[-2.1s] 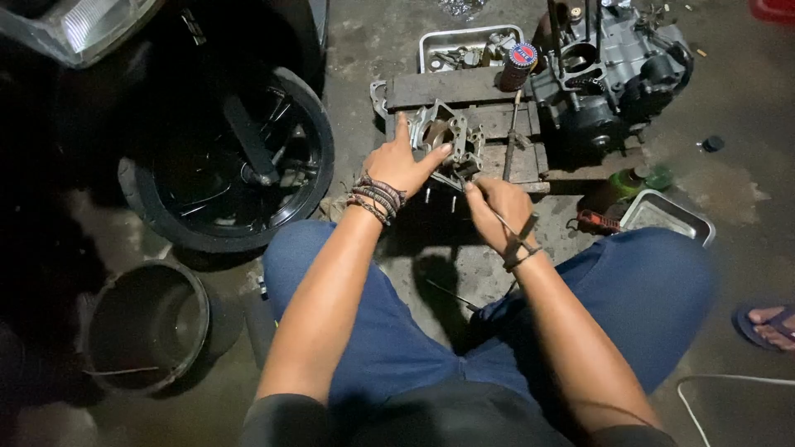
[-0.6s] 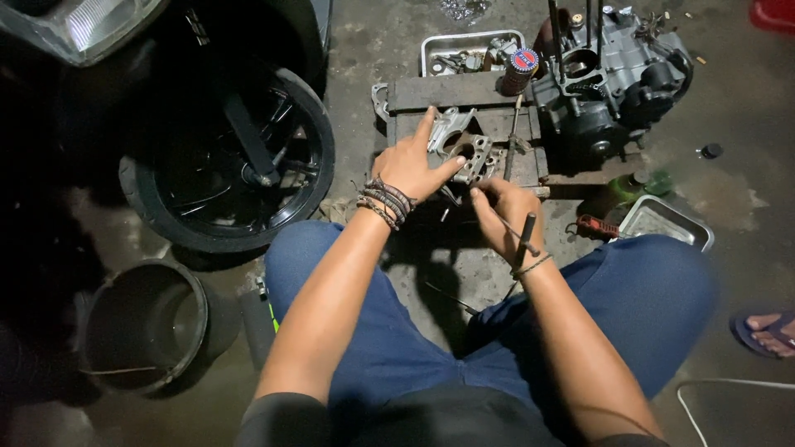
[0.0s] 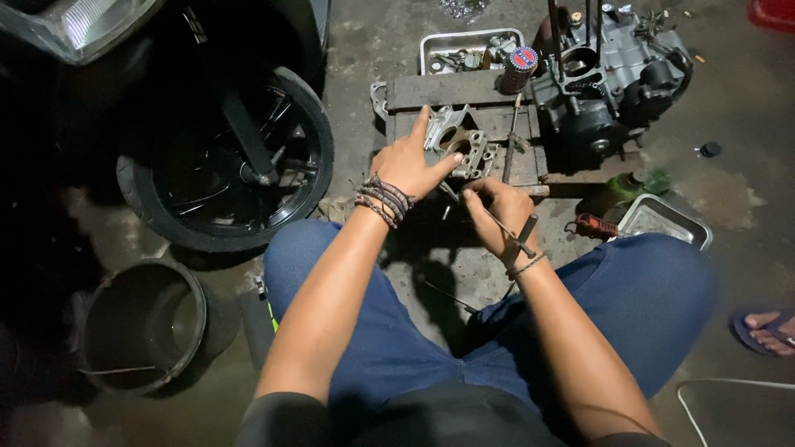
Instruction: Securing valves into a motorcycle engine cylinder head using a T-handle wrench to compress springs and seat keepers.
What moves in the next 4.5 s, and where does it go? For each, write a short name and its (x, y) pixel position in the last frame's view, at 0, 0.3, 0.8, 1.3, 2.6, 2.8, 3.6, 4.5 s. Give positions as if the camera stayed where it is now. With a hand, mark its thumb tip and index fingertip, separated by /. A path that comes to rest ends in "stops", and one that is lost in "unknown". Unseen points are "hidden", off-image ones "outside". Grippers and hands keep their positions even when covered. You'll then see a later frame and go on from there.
left hand: (460, 158)/(425, 107) (460, 160)/(426, 107) (458, 160)/(428, 107) (454, 151)/(418, 108) (457, 158)/(427, 105) (458, 153)/(421, 104) (452, 150)/(414, 108) (445, 147)/(404, 112)

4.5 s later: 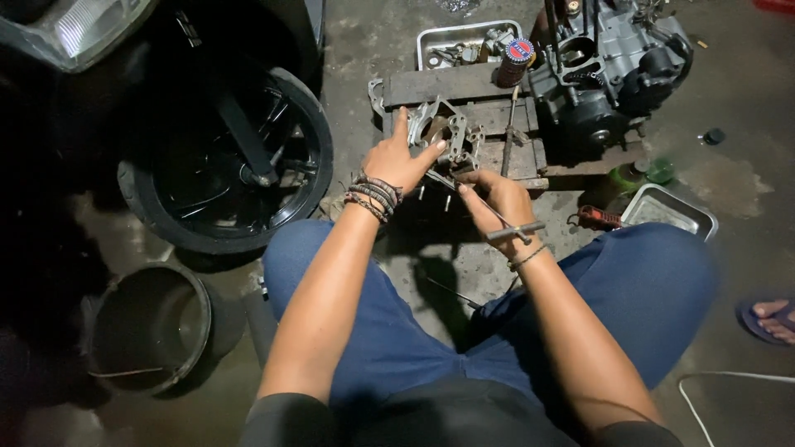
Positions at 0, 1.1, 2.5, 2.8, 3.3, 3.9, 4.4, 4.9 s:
T-handle wrench: (496, 214) (492, 215) (486, 222) (484, 224) (485, 217) stops
left hand: (442, 145)/(400, 111) (445, 144)/(400, 111) (455, 150)/(416, 105) (454, 153)/(419, 106) (448, 144)/(409, 106) stops

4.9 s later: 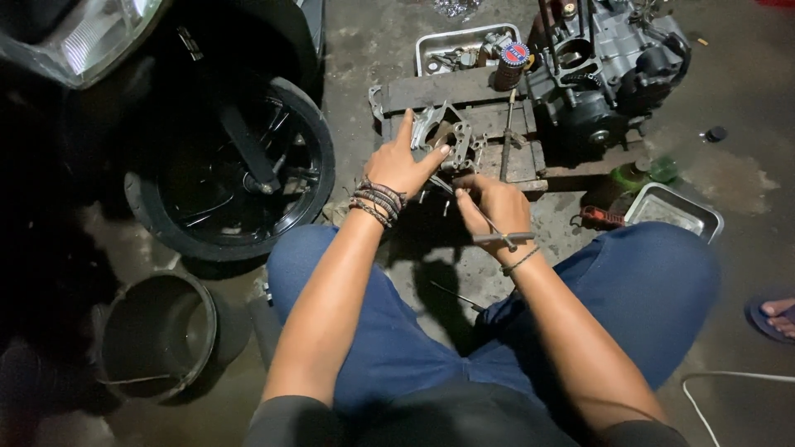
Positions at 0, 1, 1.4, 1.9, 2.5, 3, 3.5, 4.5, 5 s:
T-handle wrench: (489, 221) (505, 212) (501, 219) (503, 216) (499, 217) (509, 211) (504, 213) (508, 214) (504, 205)
right hand: (465, 191)/(460, 186) (471, 184)/(474, 187) (473, 183)/(473, 186) (472, 181)/(471, 184) (468, 187)/(469, 191) (473, 179)/(474, 187) (474, 179)/(476, 185) (468, 177)/(472, 186) (470, 169)/(477, 190)

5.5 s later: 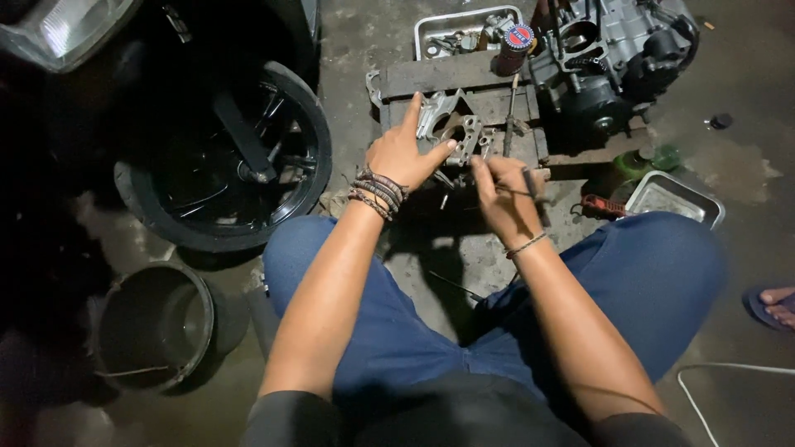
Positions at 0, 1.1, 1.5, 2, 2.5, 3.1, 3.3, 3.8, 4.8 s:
T-handle wrench: (512, 191) (509, 194) (508, 197) (528, 191) (521, 193) (515, 198) (513, 201) (513, 203) (505, 201)
left hand: (454, 142)/(417, 94) (451, 140)/(412, 97) (450, 140)/(410, 97) (445, 135)/(401, 102) stops
right hand: (475, 157)/(482, 184) (472, 159)/(482, 187) (470, 161)/(474, 182) (492, 150)/(489, 179) (486, 154)/(487, 179) (483, 155)/(487, 180) (480, 159)/(485, 181) stops

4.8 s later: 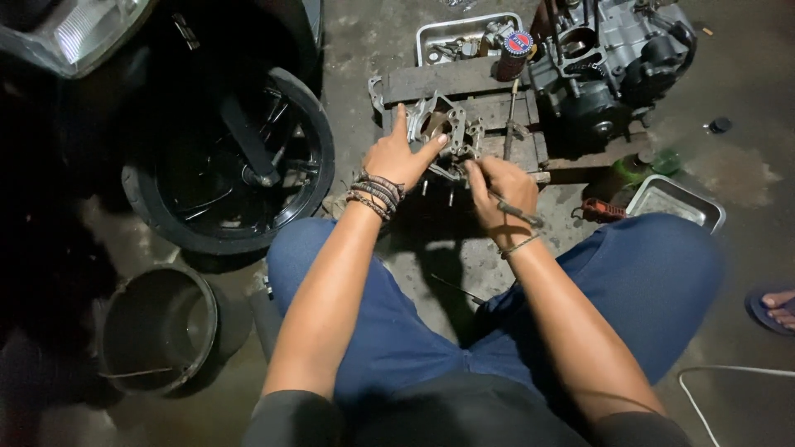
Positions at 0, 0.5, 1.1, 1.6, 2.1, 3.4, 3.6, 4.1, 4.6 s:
T-handle wrench: (503, 202) (506, 198) (497, 210) (495, 209) (501, 209) (494, 209) (495, 213) (490, 213) (501, 211)
left hand: (444, 136)/(399, 108) (451, 144)/(406, 104) (459, 148)/(419, 99) (451, 144)/(411, 100) (447, 141)/(405, 104) (452, 144)/(410, 100) (451, 143)/(410, 100) (452, 142)/(408, 101) (456, 149)/(418, 96)
right hand: (473, 159)/(474, 176) (469, 162)/(477, 180) (466, 172)/(475, 181) (465, 170)/(474, 180) (466, 172)/(471, 188) (472, 179)/(467, 176) (465, 188)/(465, 181) (468, 186)/(463, 175) (473, 183)/(473, 180)

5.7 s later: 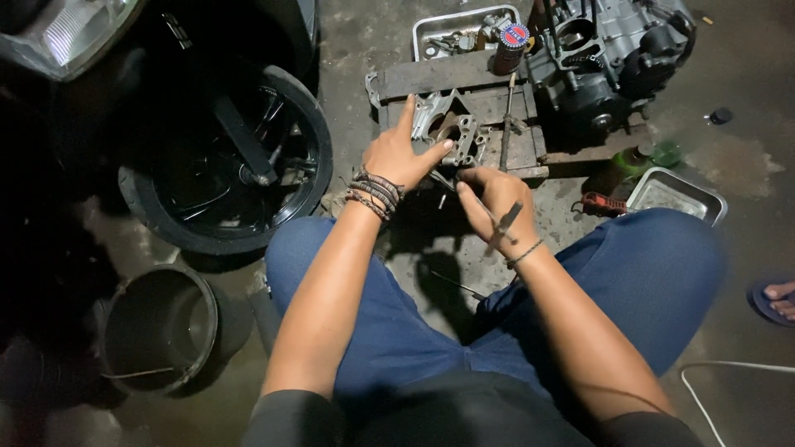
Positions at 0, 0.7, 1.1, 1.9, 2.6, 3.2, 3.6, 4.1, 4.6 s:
T-handle wrench: (489, 214) (497, 214) (493, 224) (501, 208) (505, 201) (503, 208) (512, 198) (515, 200) (504, 201)
left hand: (452, 143)/(411, 96) (450, 144)/(411, 99) (438, 134)/(388, 114) (435, 132)/(388, 113) (440, 135)/(393, 109) (442, 135)/(395, 109) (446, 148)/(412, 99) (442, 149)/(416, 96) (447, 148)/(421, 97)
right hand: (467, 181)/(462, 175) (468, 188)/(464, 187) (464, 184)/(468, 188) (472, 174)/(468, 176) (474, 172)/(469, 175) (474, 181)/(471, 179) (477, 173)/(473, 179) (475, 177)/(474, 191) (469, 177)/(468, 183)

